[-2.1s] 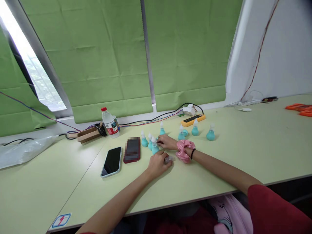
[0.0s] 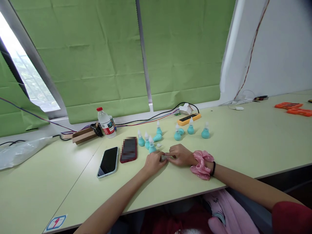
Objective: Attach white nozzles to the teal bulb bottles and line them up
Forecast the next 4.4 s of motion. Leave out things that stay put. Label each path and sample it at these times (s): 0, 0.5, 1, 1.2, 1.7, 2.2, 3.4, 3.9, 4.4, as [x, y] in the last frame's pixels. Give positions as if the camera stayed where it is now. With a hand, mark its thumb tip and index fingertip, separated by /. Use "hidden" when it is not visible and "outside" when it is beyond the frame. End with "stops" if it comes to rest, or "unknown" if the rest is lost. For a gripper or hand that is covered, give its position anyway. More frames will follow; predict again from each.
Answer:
teal bulb bottle: [181, 131] [181, 131] [181, 131] [181, 131] [181, 131] [181, 131] [184, 132] [183, 131] [187, 129]
right hand: [168, 158]/[167, 159] [168, 158]/[168, 160] [168, 158]/[167, 158] [169, 159]/[167, 160] [178, 139]/[181, 144] [182, 137]/[180, 130] [183, 134]/[183, 131] [183, 132]/[186, 134] [184, 130]/[187, 128]

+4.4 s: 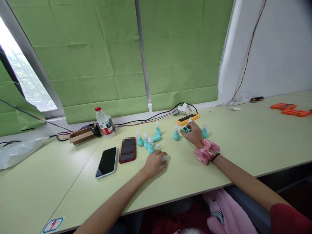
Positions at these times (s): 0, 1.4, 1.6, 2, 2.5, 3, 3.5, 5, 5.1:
teal bulb bottle: [187, 129] [170, 153] [170, 154] [173, 157] [185, 149] [185, 146] [181, 146] [172, 156] [172, 156]
translucent nozzle cone: [165, 159] [163, 153] [163, 154] [166, 158] [177, 151] [177, 148] [174, 146] [165, 156] [166, 156]
white nozzle tip: [157, 146] [157, 146] [157, 146] [157, 146] [160, 148] [163, 151] [166, 153] [161, 156] [162, 156]
left hand: [164, 161]/[167, 156] [165, 155]/[165, 154] [165, 155]/[165, 154] [168, 160]/[169, 157] [164, 149]/[168, 145] [163, 149]/[165, 149] [166, 154]/[167, 151] [161, 156]/[163, 156] [162, 155]/[163, 155]
right hand: [183, 130]/[186, 128] [171, 154]/[168, 153] [171, 155]/[168, 155] [173, 163]/[174, 162] [183, 157]/[185, 157] [182, 153]/[184, 154] [177, 152]/[179, 153] [167, 160]/[170, 159] [167, 160]/[169, 158]

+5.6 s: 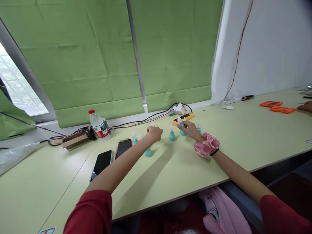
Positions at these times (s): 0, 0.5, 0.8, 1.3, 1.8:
white nozzle tip: [179, 120] [184, 124] stops
teal bulb bottle with white nozzle: hidden [151, 138] [157, 133] [160, 133] [160, 131]
left hand: [156, 138]/[158, 135] [157, 142]/[156, 139] [161, 139]/[162, 138] [159, 138]/[163, 140] [163, 137]/[164, 139]
right hand: [178, 126]/[180, 127] [180, 130]/[183, 127] [180, 130]/[183, 124] [181, 131]/[183, 123] [181, 130]/[184, 119]

